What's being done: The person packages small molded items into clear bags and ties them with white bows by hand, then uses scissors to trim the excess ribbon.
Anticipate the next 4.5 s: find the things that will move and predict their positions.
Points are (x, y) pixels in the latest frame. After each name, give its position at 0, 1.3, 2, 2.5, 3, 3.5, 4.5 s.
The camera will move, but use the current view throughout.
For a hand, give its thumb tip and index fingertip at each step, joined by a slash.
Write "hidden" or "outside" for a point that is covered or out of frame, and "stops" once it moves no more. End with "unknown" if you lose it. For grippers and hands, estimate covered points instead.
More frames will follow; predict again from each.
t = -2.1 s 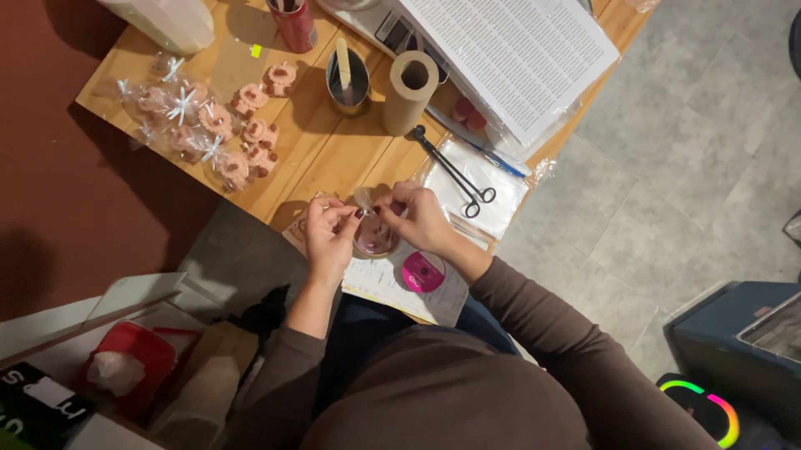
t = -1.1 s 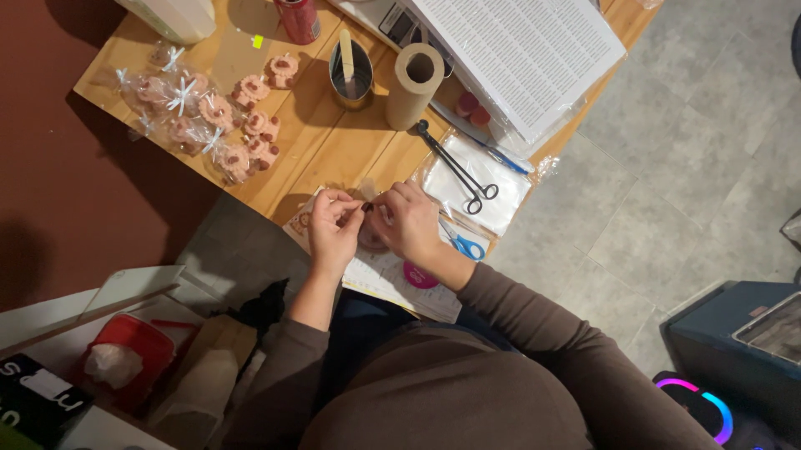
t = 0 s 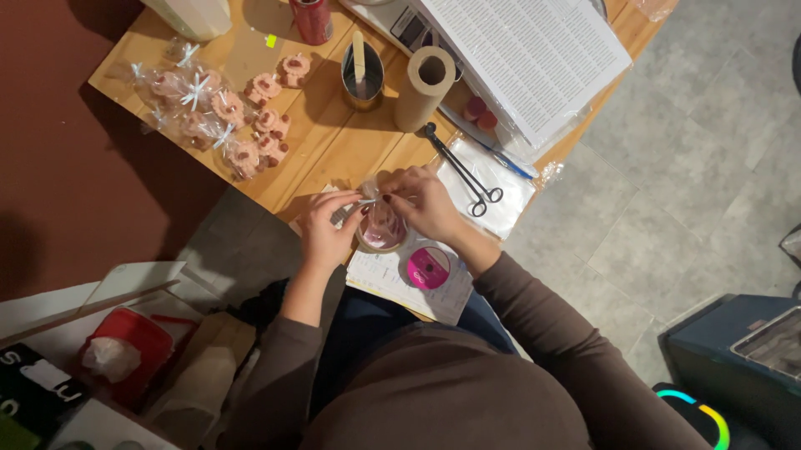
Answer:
left hand: (360, 212)/(355, 197) (376, 208)/(362, 183) (375, 201)/(355, 163) (358, 204)/(346, 173) (365, 202)/(355, 181) (365, 204)/(354, 182) (359, 198)/(346, 182)
right hand: (393, 200)/(386, 191) (401, 206)/(397, 197) (400, 205)/(405, 201) (400, 198)/(401, 191) (397, 200)/(403, 198) (397, 203)/(399, 198) (393, 207)/(396, 202)

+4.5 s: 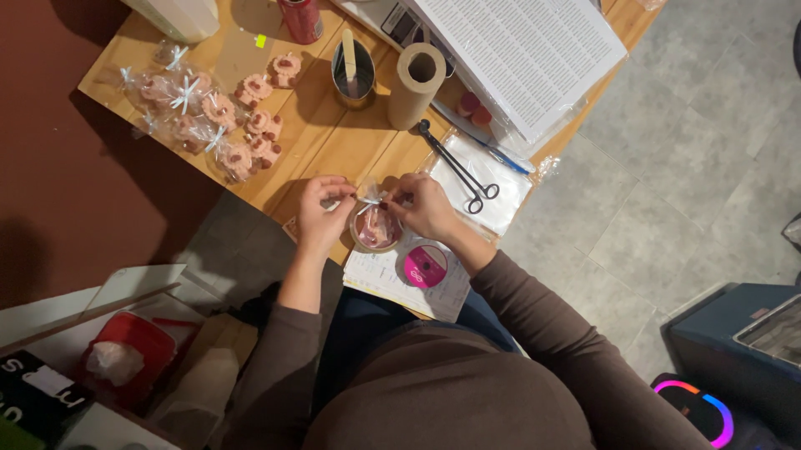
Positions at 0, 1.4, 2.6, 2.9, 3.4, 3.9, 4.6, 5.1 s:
pink molded figure in clear bag with white bow: (373, 220) (375, 222) (374, 220) (373, 222) (375, 221) (373, 216) (374, 222) (386, 278)
left hand: (356, 197)/(342, 181) (368, 208)/(355, 171) (361, 211)/(362, 197) (359, 204)/(359, 196) (360, 204)/(360, 197) (355, 199)/(353, 187) (365, 210)/(344, 173) (375, 264)/(346, 214)
right hand: (390, 206)/(392, 200) (386, 206)/(384, 198) (386, 203)/(388, 197) (387, 203)/(388, 198) (387, 205)/(388, 199) (396, 198)/(393, 190) (389, 211)/(388, 207) (411, 261)/(409, 258)

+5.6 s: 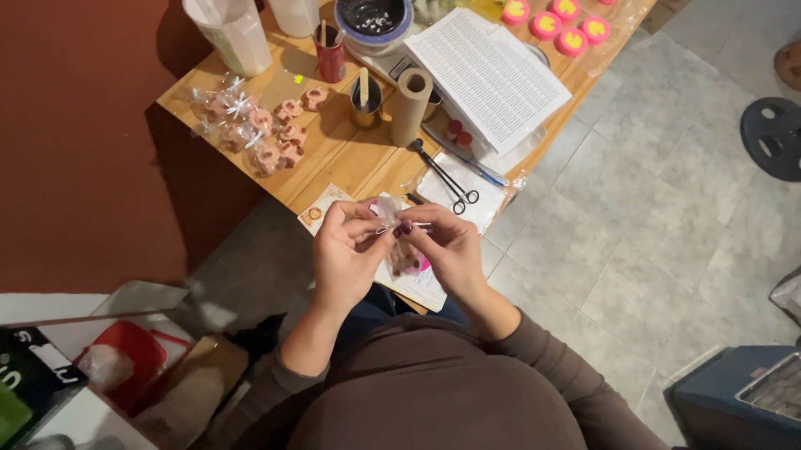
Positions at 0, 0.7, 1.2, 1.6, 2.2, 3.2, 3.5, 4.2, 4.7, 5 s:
pink molded figure in clear bag with white bow: (398, 244) (400, 212) (398, 222) (395, 211) (395, 204) (396, 223) (397, 219) (405, 211) stops
black wick-trimmer scissors: (444, 177) (444, 177) (444, 177) (444, 177) (444, 177) (443, 181) (455, 188) (457, 238) (452, 247) (470, 211)
left hand: (392, 232)/(372, 213) (382, 204)/(385, 197) (375, 206)/(377, 202) (370, 207)/(366, 191) (379, 204)/(367, 182) (381, 212)/(368, 191) (386, 210)/(371, 190) (406, 205)/(392, 179) (404, 204)/(390, 180) (394, 199)/(380, 177)
right hand: (408, 232)/(403, 218) (409, 194)/(402, 189) (408, 197)/(405, 190) (404, 217)/(404, 182) (390, 233)/(386, 233) (466, 209)/(466, 189) (480, 218)/(482, 217) (492, 264)/(475, 265) (476, 275)/(475, 276) (483, 242)/(490, 236)

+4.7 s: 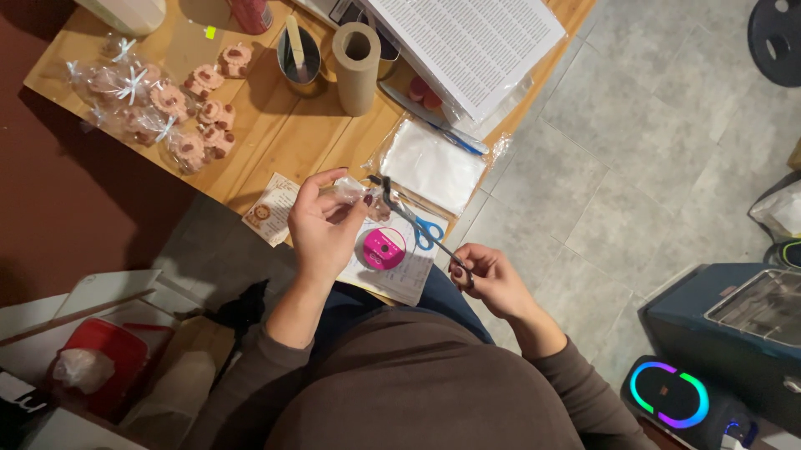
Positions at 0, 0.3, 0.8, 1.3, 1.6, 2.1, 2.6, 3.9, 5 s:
pink molded figure in clear bag with white bow: (370, 204) (367, 200) (245, 175) (287, 122) (269, 114) (276, 128) stops
black wick-trimmer scissors: (428, 235) (447, 184) (423, 173) (415, 175) stops
empty clear plastic bag: hidden hidden hidden hidden hidden hidden hidden (428, 159) (418, 230)
left hand: (365, 204)/(344, 173) (353, 196)/(332, 168) (230, 171)/(211, 144) (275, 104)/(261, 80) (255, 102)/(235, 75) (306, 258)/(310, 251) (310, 281)/(312, 271) (318, 276)/(319, 267) (357, 289)/(329, 241)
right hand: (456, 273)/(456, 271) (463, 224)/(471, 216) (458, 204)/(464, 170) (451, 206)/(456, 183) (451, 207)/(454, 183) (449, 254)/(445, 246) (460, 174)/(441, 159) (438, 146)/(442, 151) (438, 235)/(453, 178)

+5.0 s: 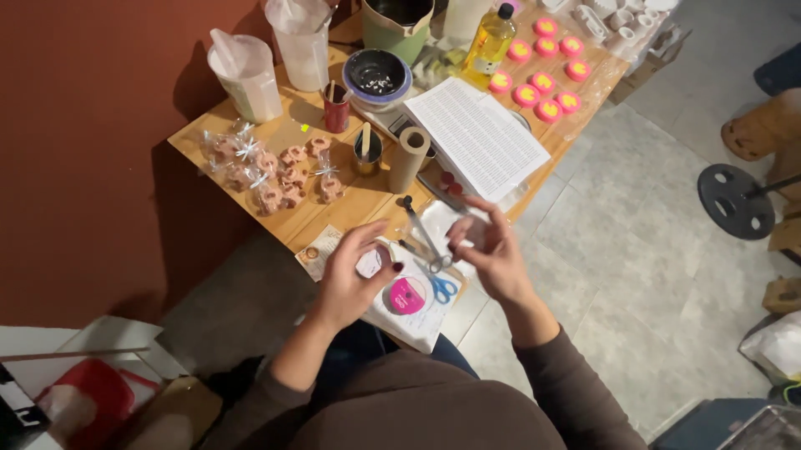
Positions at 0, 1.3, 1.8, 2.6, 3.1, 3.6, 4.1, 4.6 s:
empty clear plastic bag: (443, 239) (447, 316) (438, 301) (431, 195) (427, 170) (422, 165) (422, 161) (421, 173)
cardboard tube: (408, 159) (408, 159) (408, 159) (408, 159) (408, 159) (408, 159) (408, 159) (420, 177)
left hand: (398, 262)/(384, 223) (407, 285)/(415, 258) (421, 283)/(428, 276) (417, 173)/(416, 167) (416, 161)/(411, 148) (400, 162)/(403, 159) (413, 180)/(404, 162) (409, 195)/(400, 178)
right hand: (458, 243)/(470, 202) (467, 283)/(460, 279) (485, 282)/(450, 275) (447, 171)/(444, 169) (442, 162)/(444, 157) (442, 163)/(439, 157) (437, 183)/(438, 165) (430, 199)/(433, 176)

